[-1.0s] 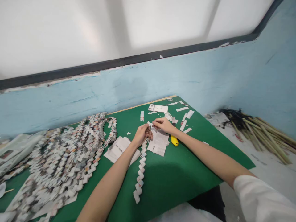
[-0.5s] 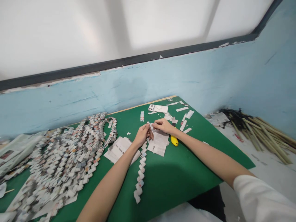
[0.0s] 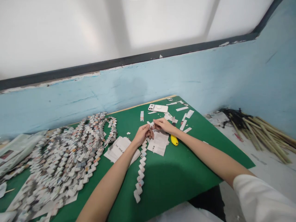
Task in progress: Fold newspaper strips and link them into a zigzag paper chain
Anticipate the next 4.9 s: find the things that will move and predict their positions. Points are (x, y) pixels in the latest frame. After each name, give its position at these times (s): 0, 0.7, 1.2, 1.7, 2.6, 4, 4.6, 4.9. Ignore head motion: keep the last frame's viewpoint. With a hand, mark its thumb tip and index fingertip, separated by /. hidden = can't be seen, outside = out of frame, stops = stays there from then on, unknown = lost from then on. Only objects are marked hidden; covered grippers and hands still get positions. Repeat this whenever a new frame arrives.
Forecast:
short zigzag paper chain: (142, 165) (142, 164) (142, 164) (142, 165) (147, 163) stops
left hand: (151, 125)/(152, 129) (152, 127)/(154, 129) (152, 125)/(153, 129) (152, 127)/(154, 130) (150, 124)/(151, 129) (150, 124)/(149, 128) (151, 124)/(149, 128) (148, 122)/(146, 126)
right hand: (153, 120)/(156, 129) (153, 122)/(156, 129) (152, 122)/(156, 129) (152, 125)/(158, 129) (152, 125)/(158, 130) (151, 125)/(150, 125) (151, 125)/(151, 125) (153, 121)/(153, 121)

